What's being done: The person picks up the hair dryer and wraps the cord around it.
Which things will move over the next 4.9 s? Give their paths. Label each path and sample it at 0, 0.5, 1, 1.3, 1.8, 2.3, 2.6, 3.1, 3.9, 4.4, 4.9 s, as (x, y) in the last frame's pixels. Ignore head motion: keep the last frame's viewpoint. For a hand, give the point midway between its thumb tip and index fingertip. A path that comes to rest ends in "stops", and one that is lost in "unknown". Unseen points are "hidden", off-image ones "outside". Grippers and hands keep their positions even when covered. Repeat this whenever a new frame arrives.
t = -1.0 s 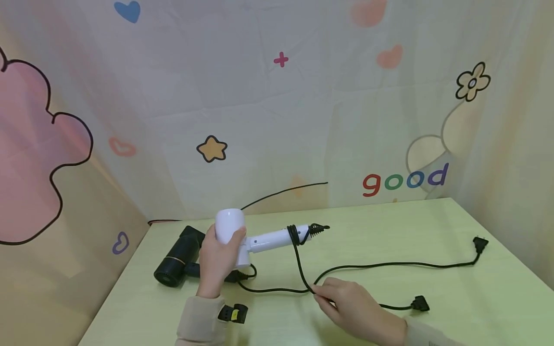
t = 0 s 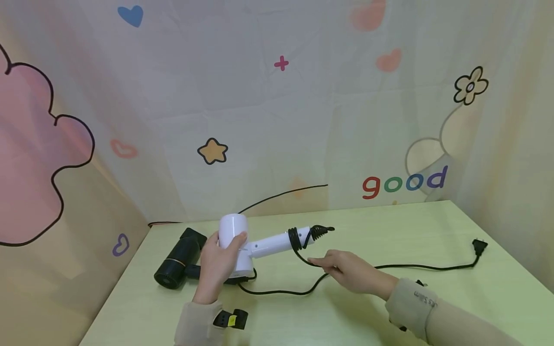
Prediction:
white hair dryer: (257, 248) (261, 252) (264, 255) (266, 258) (268, 264) (273, 269) (274, 269) (273, 267) (267, 257) (260, 251) (254, 247)
left hand: (241, 228) (246, 229) (251, 230) (254, 230) (258, 233) (263, 235) (263, 235) (259, 233) (250, 230) (241, 227) (235, 226)
right hand: (316, 259) (321, 255) (331, 250) (327, 246) (329, 241) (328, 233) (325, 232) (321, 236) (316, 244) (320, 253) (321, 270)

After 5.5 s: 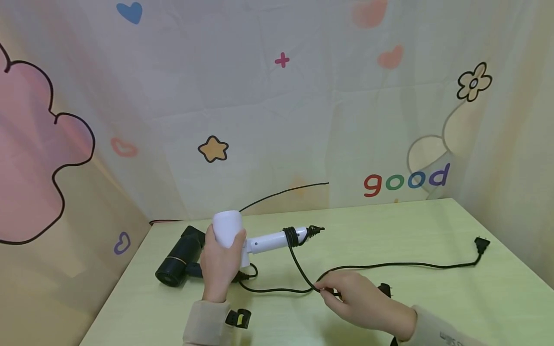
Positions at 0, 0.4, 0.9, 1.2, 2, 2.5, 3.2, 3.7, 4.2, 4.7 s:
white hair dryer: (255, 244) (255, 244) (257, 243) (258, 243) (260, 246) (263, 249) (267, 259) (272, 266) (275, 271) (275, 264)
left hand: (236, 224) (236, 224) (238, 224) (240, 223) (242, 224) (245, 226) (253, 230) (262, 232) stops
right hand: (318, 282) (317, 278) (315, 268) (316, 266) (316, 261) (313, 254) (320, 248) (319, 241) (319, 237) (314, 234)

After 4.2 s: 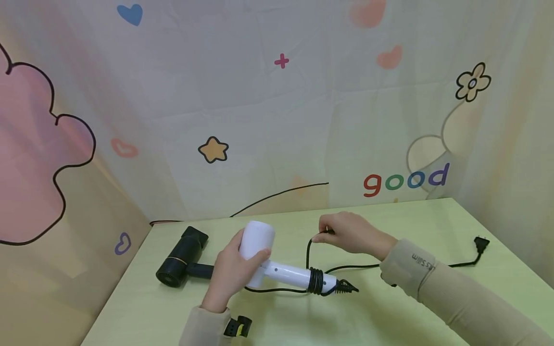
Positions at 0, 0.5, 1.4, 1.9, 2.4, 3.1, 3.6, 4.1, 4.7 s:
white hair dryer: (276, 271) (275, 264) (270, 254) (267, 250) (266, 247) (263, 246) (262, 247) (261, 245) (265, 248)
left hand: (264, 234) (261, 232) (252, 228) (250, 224) (248, 223) (247, 224) (244, 224) (242, 223) (248, 226)
right hand: (319, 237) (315, 233) (311, 239) (312, 244) (313, 252) (308, 265) (306, 274) (304, 275) (306, 271)

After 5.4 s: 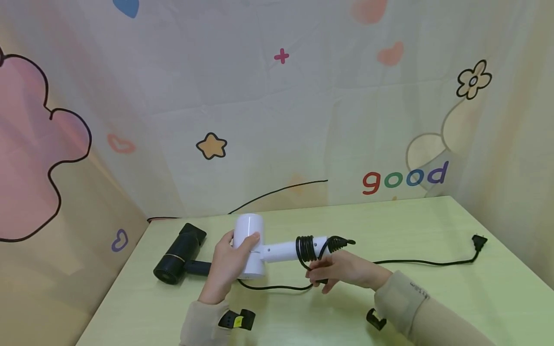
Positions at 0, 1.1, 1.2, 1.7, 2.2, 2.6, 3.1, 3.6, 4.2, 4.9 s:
white hair dryer: (268, 252) (286, 278) (287, 278) (289, 269) (286, 261) (288, 260) (294, 258) (307, 250) (336, 239) (368, 224)
left hand: (255, 228) (281, 236) (282, 236) (281, 230) (277, 224) (280, 226) (285, 223) (267, 224) (233, 234) (212, 239)
right hand: (310, 269) (320, 270) (318, 268) (311, 254) (311, 263) (313, 265) (317, 264) (331, 259) (358, 249) (383, 238)

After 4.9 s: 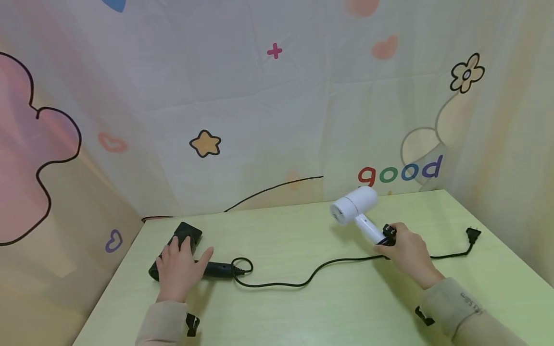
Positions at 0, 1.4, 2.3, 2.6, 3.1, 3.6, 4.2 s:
white hair dryer: (364, 220) (391, 207) stops
left hand: (208, 238) (189, 245) (182, 247) stops
right hand: (379, 233) (393, 222) (393, 222) stops

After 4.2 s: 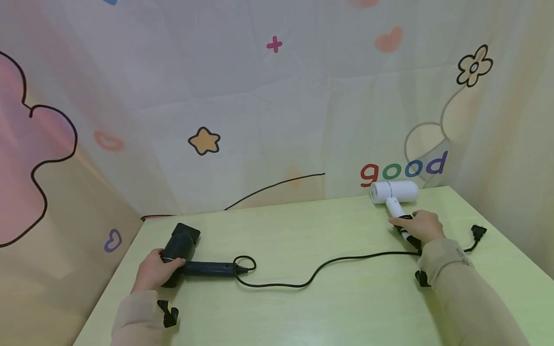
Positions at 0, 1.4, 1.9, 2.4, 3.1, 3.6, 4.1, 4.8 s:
black hair dryer: (185, 259) (194, 248) (200, 240) (208, 234) (218, 227) stops
left hand: (183, 248) (189, 239) (197, 232) (204, 226) (213, 220) (219, 218) (222, 221) (217, 221)
right hand: (395, 216) (360, 222) (345, 225) unknown

